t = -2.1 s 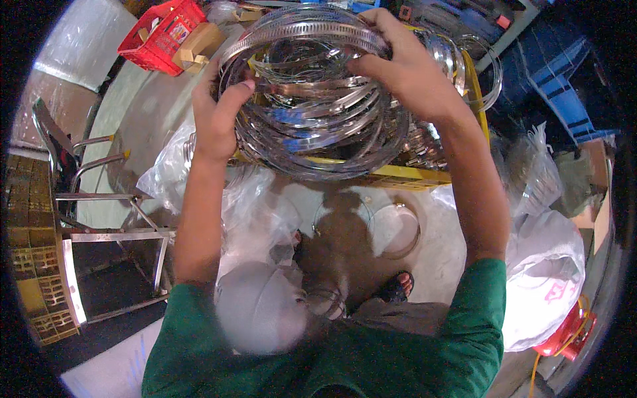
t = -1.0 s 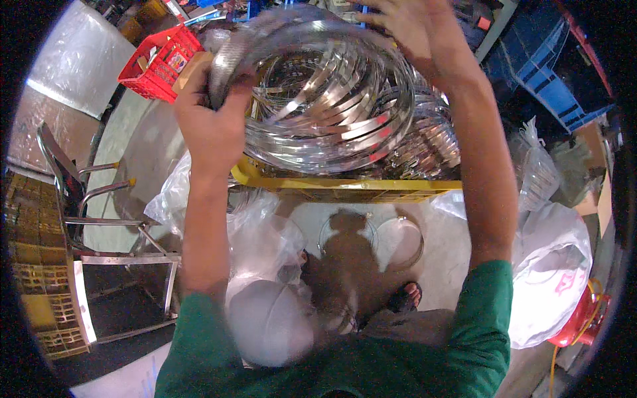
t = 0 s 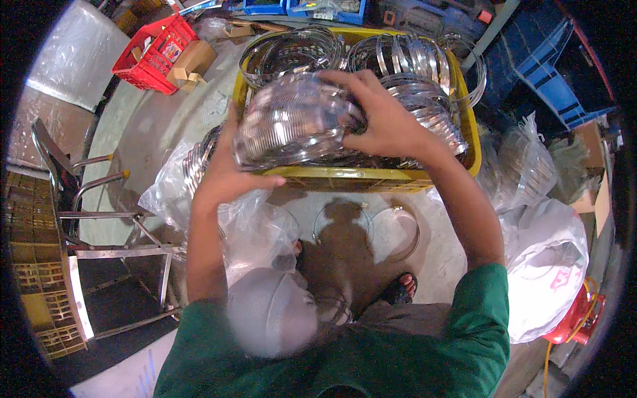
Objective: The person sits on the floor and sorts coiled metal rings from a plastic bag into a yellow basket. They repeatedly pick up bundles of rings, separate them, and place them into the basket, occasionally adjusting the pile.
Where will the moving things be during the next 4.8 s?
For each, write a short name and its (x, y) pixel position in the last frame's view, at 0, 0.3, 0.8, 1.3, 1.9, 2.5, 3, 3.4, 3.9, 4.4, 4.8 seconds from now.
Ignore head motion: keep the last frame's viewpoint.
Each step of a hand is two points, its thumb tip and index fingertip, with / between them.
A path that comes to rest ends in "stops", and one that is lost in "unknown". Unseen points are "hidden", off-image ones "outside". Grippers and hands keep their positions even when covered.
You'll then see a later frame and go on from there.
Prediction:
thick bundle of steel rings: (297, 121) (301, 126) (313, 132) (319, 140) stops
loose bundle of large steel rings: (202, 244) (202, 244) (202, 244) (202, 244) (202, 244) (202, 244) (202, 244) (215, 241) (194, 251) (185, 224) (204, 224)
thin steel ring: (341, 225) (341, 225) (341, 225) (341, 225) (341, 225) hidden hidden hidden (345, 227) (380, 234) (338, 263)
single steel band ring: (393, 233) (393, 233) (393, 233) (393, 233) (393, 233) (393, 233) (393, 233) (393, 233) (393, 233) (393, 233) (343, 264)
left hand: (281, 177)/(248, 108) (272, 139)/(262, 101) (298, 155)/(300, 102) (310, 132)/(310, 99) (167, 221)/(164, 221) (207, 151)/(209, 166) (216, 191)/(177, 201) (249, 234)/(234, 237) (208, 245)/(210, 249) (167, 234)/(170, 237) (187, 236)/(190, 239)
right hand: (345, 141)/(325, 74) (350, 139)/(317, 81) (337, 162)/(320, 91) (345, 147)/(343, 95) (359, 264)/(351, 250) (339, 250)/(326, 239) (336, 244)/(324, 234) (323, 240)/(317, 234) (359, 259)/(352, 251) (378, 271)/(380, 259) (339, 304)/(335, 290)

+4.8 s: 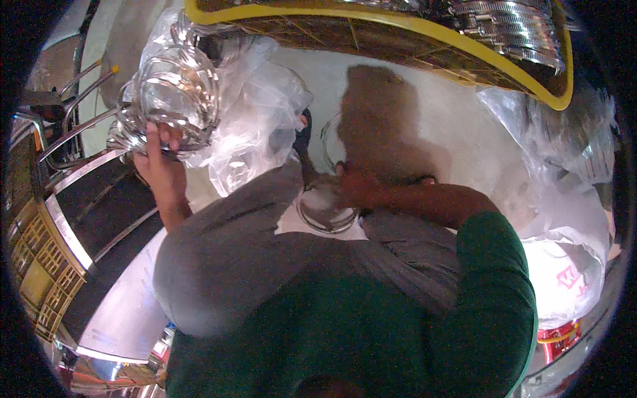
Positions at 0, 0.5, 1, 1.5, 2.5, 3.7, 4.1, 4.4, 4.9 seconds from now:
loose bundle of large steel rings: (169, 104) (188, 100) (209, 94) (237, 81) (287, 86) hidden hidden hidden hidden
small bunch of steel rings: (328, 205) (351, 157) hidden hidden hidden hidden hidden hidden hidden
left hand: (151, 124)/(156, 127) (146, 138)/(150, 129) (186, 92)/(198, 89) (207, 132)/(203, 106) unknown
right hand: (346, 194)/(345, 176) (353, 156)/(349, 150) (199, 83)/(198, 97) (179, 160)/(200, 134) unknown

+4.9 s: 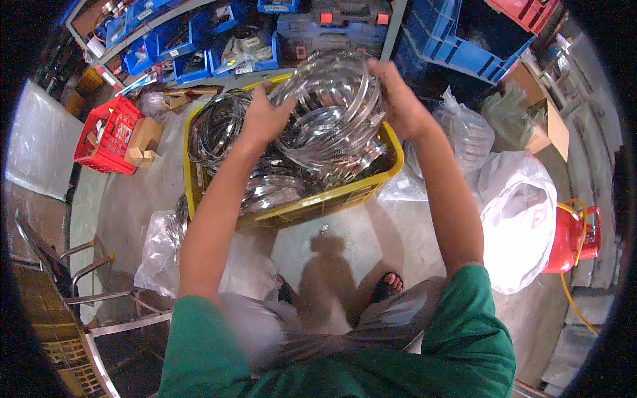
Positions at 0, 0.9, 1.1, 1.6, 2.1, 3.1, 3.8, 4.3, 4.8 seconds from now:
loose bundle of large steel rings: (326, 109) (303, 128) (307, 122) (287, 125) (283, 118) (269, 122) stops
shiny bundle of steel rings: hidden hidden hidden hidden hidden (151, 253) (184, 246) (156, 277) (185, 291)
left hand: (295, 99)/(278, 90) (261, 108)/(245, 82) (331, 137)/(287, 90) (331, 147)/(304, 112) (326, 172)/(318, 145) (139, 171)/(141, 157) (202, 233)/(188, 231) (150, 285)/(161, 287) (171, 304)/(177, 308)
right hand: (372, 63)/(347, 74) (349, 75)/(348, 71) (340, 99)/(343, 81) (324, 96)/(327, 80) (334, 80)/(331, 75) (297, 96)/(303, 57) (239, 271)/(225, 263) (205, 271)/(196, 252) (176, 226)/(192, 187)

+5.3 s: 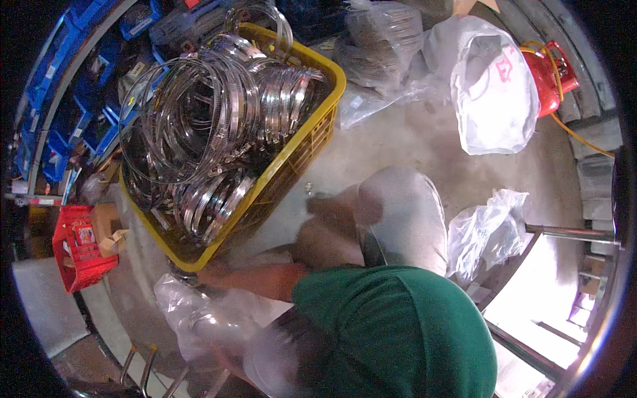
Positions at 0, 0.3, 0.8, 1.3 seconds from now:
shiny bundle of steel rings: (214, 333) (226, 332) (236, 332) (231, 306)
dark bundle of steel rings: (195, 277) (203, 287) (221, 285) (226, 281)
left hand: (193, 319)/(199, 317) (207, 351)/(213, 347) (219, 345)/(227, 335) (231, 325)/(233, 308)
right hand: (206, 301)/(188, 267) (214, 302)/(195, 274) (218, 299)/(210, 294) (259, 329)/(240, 318)

